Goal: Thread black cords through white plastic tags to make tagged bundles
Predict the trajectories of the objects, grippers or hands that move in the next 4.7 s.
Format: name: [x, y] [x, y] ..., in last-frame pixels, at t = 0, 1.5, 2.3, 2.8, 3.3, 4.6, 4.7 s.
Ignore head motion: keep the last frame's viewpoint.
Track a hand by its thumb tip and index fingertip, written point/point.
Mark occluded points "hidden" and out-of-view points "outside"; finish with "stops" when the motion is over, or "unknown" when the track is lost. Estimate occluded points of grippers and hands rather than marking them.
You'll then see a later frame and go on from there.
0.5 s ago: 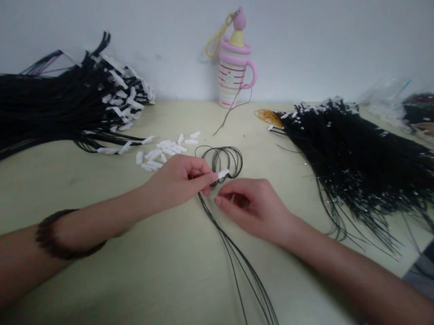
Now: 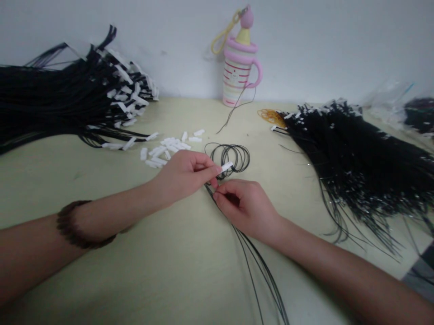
black cord bundle with white tags: [227, 169] [220, 158] [219, 157] [220, 157] [221, 156] [235, 161] [250, 215]
left hand: [222, 171]/[218, 182] [217, 158]/[213, 171] [217, 158]/[213, 171] [218, 159]/[212, 172] [218, 158]/[213, 171] [224, 162]/[218, 177] [236, 212]/[227, 223]
right hand: [219, 196]/[221, 206] [237, 181]/[233, 186] [234, 182]/[231, 182] [234, 180]/[232, 181] [230, 176]/[232, 180] [240, 183]/[236, 181] [247, 177]/[243, 171]

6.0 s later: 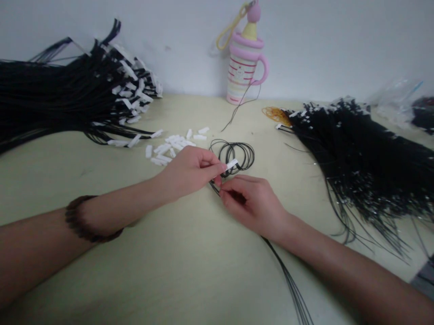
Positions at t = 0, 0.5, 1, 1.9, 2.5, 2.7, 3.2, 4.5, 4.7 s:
black cord bundle with white tags: [232, 165] [230, 163] [227, 156] [225, 153] [226, 152] [225, 152] [234, 161] [259, 229] [250, 215]
left hand: [228, 167]/[223, 181] [227, 164]/[221, 177] [225, 159]/[218, 171] [222, 155]/[216, 168] [224, 154]/[219, 167] [223, 154]/[219, 167] [229, 163]/[224, 179] [243, 226]/[237, 241] [239, 216]/[228, 226]
right hand: [227, 194]/[222, 200] [305, 159]/[299, 182] [287, 143]/[282, 134] [246, 182]/[243, 187] [242, 184]/[238, 190] [243, 181]/[240, 188] [238, 181]/[236, 187] [262, 161]/[255, 156] [273, 148]/[269, 134]

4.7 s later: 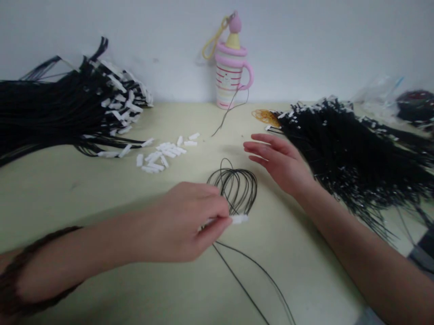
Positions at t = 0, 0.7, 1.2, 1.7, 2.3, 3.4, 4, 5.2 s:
black cord bundle with white tags: [238, 217] [222, 173] [219, 167] [214, 163] [215, 160] [215, 159] [223, 168] [241, 248]
left hand: [227, 218]/[217, 229] [218, 175]/[209, 189] [217, 170]/[209, 181] [215, 165]/[207, 176] [213, 164]/[207, 175] [213, 161]/[206, 173] [218, 170]/[211, 187] [223, 247]/[215, 262]
right hand: [259, 150]/[254, 137] [212, 218]/[215, 221] [214, 208]/[219, 217] [300, 142]/[272, 178] [277, 141]/[272, 133] [230, 185]/[230, 193] [224, 188]/[226, 196] [246, 169]/[240, 156]

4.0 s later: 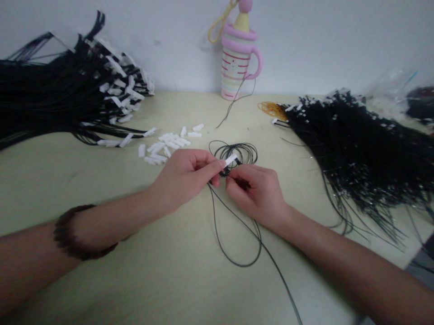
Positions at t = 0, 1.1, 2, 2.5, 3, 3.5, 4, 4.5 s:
black cord bundle with white tags: [231, 161] [252, 243] [215, 145] [213, 142] [219, 148] [224, 151] [225, 153] [228, 158]
left hand: [225, 162]/[218, 180] [235, 243]/[226, 258] [214, 148]/[209, 162] [212, 146]/[207, 159] [219, 152]/[213, 167] [219, 155]/[214, 170] [221, 157]/[215, 171] [222, 160]/[214, 177]
right hand: [231, 181]/[233, 190] [255, 162]/[248, 148] [234, 190]/[219, 186] [341, 104]/[336, 104] [236, 174]/[234, 180] [234, 173]/[234, 181] stops

